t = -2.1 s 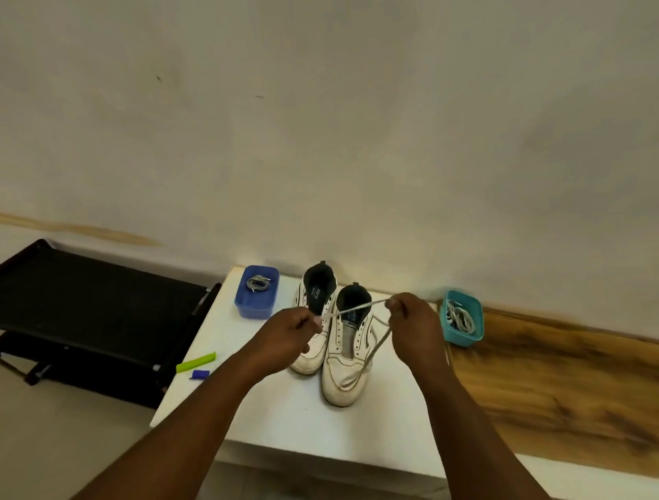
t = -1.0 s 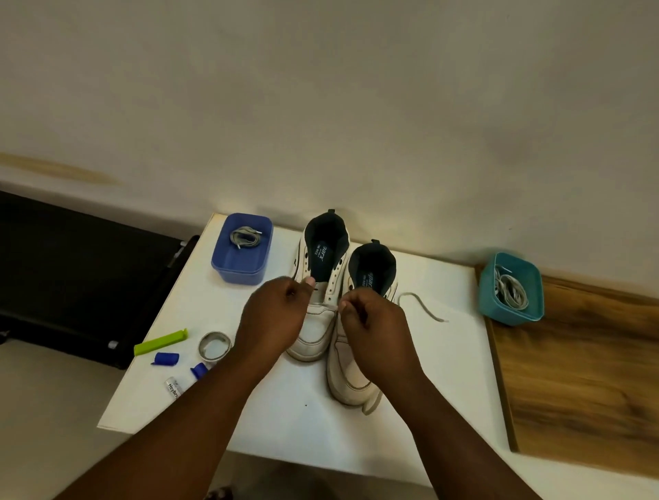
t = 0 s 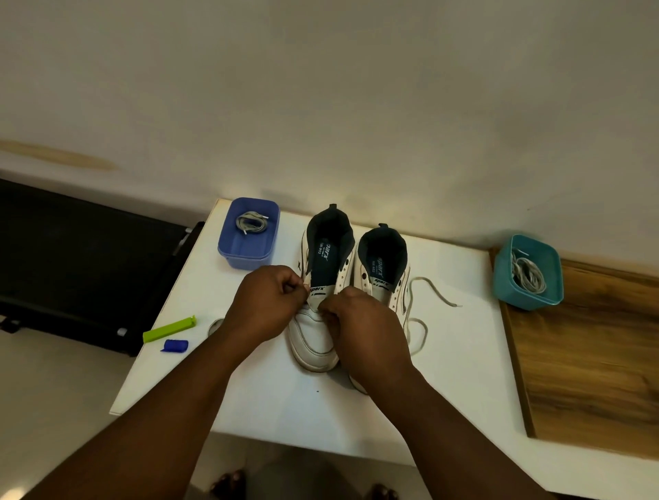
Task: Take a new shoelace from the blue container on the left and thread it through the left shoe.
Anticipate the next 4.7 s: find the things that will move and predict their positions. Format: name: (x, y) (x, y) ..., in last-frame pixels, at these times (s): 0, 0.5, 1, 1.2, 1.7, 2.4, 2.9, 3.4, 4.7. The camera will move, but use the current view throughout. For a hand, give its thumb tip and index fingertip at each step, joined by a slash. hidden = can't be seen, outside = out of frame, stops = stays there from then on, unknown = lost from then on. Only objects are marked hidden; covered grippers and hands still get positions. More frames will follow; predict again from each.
white shoelace: (409, 320) (407, 322) (407, 320) (408, 320) (410, 321) (409, 321) (407, 322) (406, 322) (278, 287)
left hand: (306, 287)/(305, 293) (302, 289)/(300, 292) (300, 294)/(302, 299) (302, 296)/(304, 301) (301, 295)/(304, 298) (305, 294)/(307, 299) (300, 300)/(309, 295) (311, 317)/(304, 304) (192, 240)/(205, 237)
right hand: (330, 309)/(321, 309) (325, 304)/(319, 309) (320, 304)/(312, 308) (320, 305)/(314, 311) (314, 306)/(312, 315) (320, 307)/(317, 318) (324, 306)/(318, 317) (324, 306)/(318, 313) (307, 319)/(321, 308)

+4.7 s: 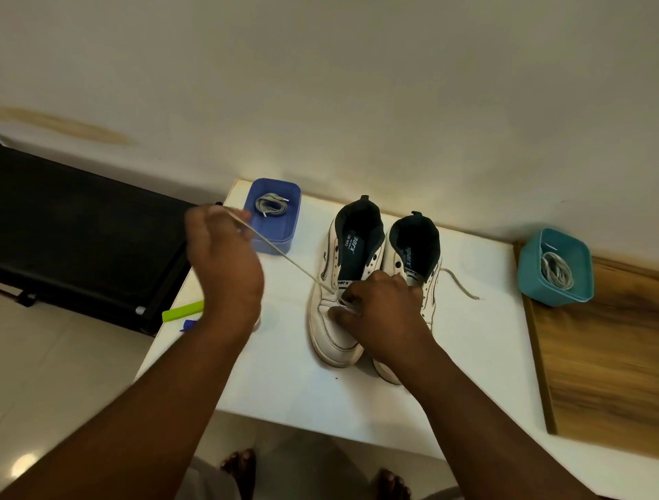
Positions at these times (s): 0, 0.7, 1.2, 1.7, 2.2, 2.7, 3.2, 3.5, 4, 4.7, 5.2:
white shoelace: (304, 271) (353, 279) (363, 275) (376, 282) (382, 263) (322, 294) (331, 337) (332, 327) (318, 342) (319, 340) (251, 286)
left hand: (219, 218)/(231, 216) (286, 221)/(286, 256) (285, 201)/(290, 231) (333, 300)/(324, 304) (333, 242)/(330, 254) (328, 252)/(337, 242) (320, 250)/(348, 245) (318, 284)/(341, 290) (344, 282)/(351, 278) (334, 274)/(341, 269) (338, 288)/(335, 282)
right hand: (330, 305)/(343, 294) (387, 272)/(386, 275) (378, 265)/(376, 264) (431, 248)/(435, 219) (337, 285)/(342, 303) (314, 332)/(316, 342) (354, 264)/(337, 267) (364, 257)/(340, 252) (339, 293)/(330, 311) (341, 291)/(353, 296) (354, 300)/(346, 308)

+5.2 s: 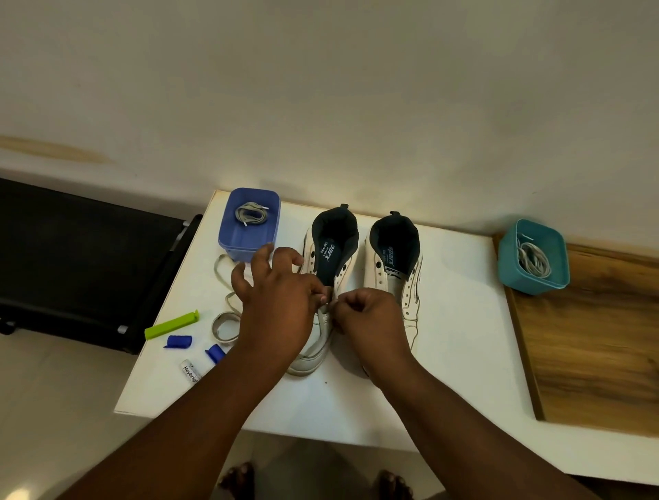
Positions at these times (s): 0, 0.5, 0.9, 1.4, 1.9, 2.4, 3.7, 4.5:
left hand: (321, 292)/(318, 287) (324, 292)/(320, 292) (323, 295)/(320, 294) (320, 293)/(316, 290) (320, 296)/(322, 293) (327, 300)/(329, 298) stops
right hand: (337, 303)/(330, 311) (339, 302)/(330, 306) (341, 301)/(331, 304) (338, 303)/(332, 300) (341, 308)/(336, 302) (341, 308)/(338, 302) (347, 305)/(340, 297) (344, 304)/(340, 294)

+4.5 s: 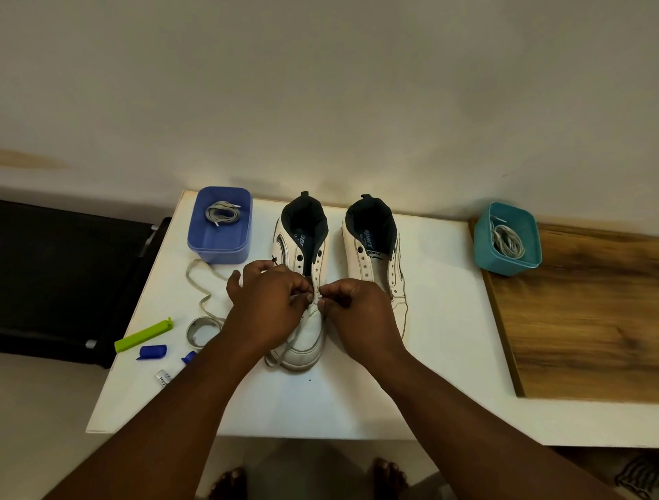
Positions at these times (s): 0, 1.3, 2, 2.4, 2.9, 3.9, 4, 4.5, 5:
white shoelace: (206, 297) (331, 288) (294, 306) (304, 304) (277, 296) (289, 317) (296, 327) (322, 294) (322, 296)
left hand: (308, 289)/(309, 289) (284, 285)/(310, 280) (279, 302)/(275, 290) (276, 250)/(295, 268) (230, 227)/(241, 214) (283, 261)/(295, 267) (285, 262)/(294, 270) (309, 277)/(310, 273) (315, 284)/(316, 280)
right hand: (323, 299)/(319, 290) (405, 245)/(403, 244) (323, 304)/(307, 263) (325, 300)/(321, 263) (294, 318)/(290, 325) (295, 298)/(287, 284) (318, 278)/(316, 258) (319, 289)/(331, 291) (331, 290)/(329, 298)

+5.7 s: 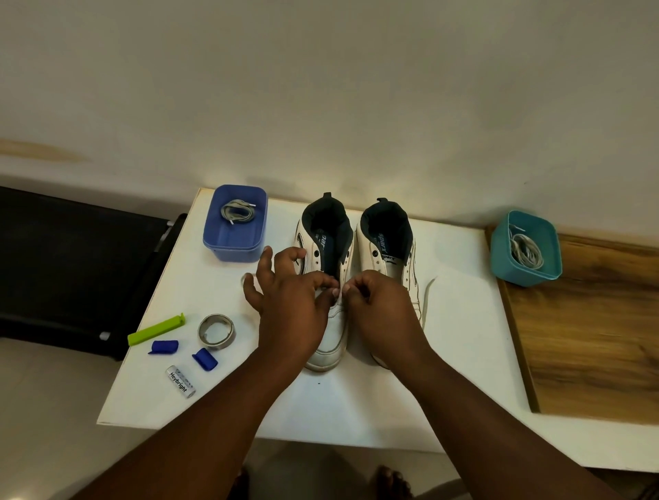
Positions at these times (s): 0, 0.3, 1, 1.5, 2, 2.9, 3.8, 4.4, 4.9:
white shoelace: (339, 294) (350, 280) (350, 283) (386, 273) (347, 291) (296, 287) (361, 358) (325, 297) (323, 297)
left hand: (331, 289)/(331, 283) (322, 281)/(327, 277) (340, 304)/(325, 267) (340, 302)/(324, 268) (342, 302)/(326, 261) (280, 225)/(301, 241) (322, 271)/(298, 290) (313, 278)/(312, 291) (308, 280)/(311, 291)
right hand: (353, 284)/(347, 294) (398, 252)/(394, 264) (374, 274)/(371, 274) (488, 240)/(505, 230) (373, 304)/(369, 297) (332, 298)/(313, 304) (337, 279)/(327, 272) (334, 285)/(330, 268) (327, 287)/(331, 276)

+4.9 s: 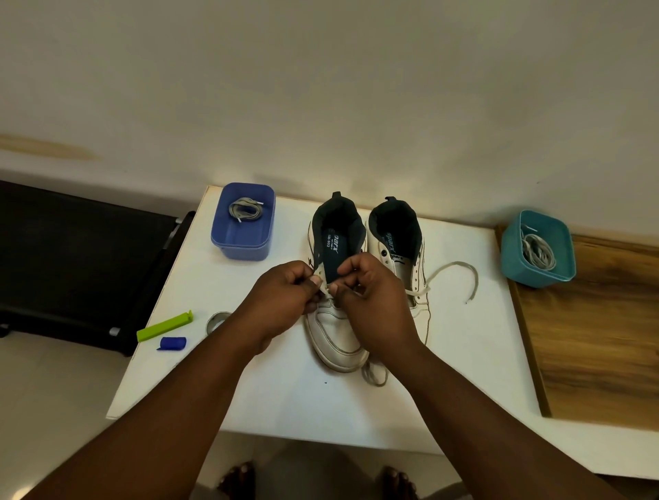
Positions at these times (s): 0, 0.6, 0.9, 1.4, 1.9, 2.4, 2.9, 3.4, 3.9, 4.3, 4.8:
left hand: (315, 278)/(319, 289) (329, 289)/(329, 289) (334, 288)/(331, 289) (332, 284)/(330, 286) (320, 285)/(315, 290) (295, 264)/(308, 252) (324, 294)/(314, 296) (261, 227)/(270, 237) (315, 284)/(311, 285) (312, 279)/(302, 282) (315, 279)/(304, 284)
right hand: (335, 286)/(339, 274) (341, 286)/(333, 257) (343, 285)/(335, 255) (335, 291)/(336, 253) (342, 270)/(343, 238) (347, 277)/(336, 249) (348, 277)/(337, 255) (358, 287)/(338, 261) (368, 288)/(345, 252) (365, 289)/(348, 264) (383, 285)/(364, 242)

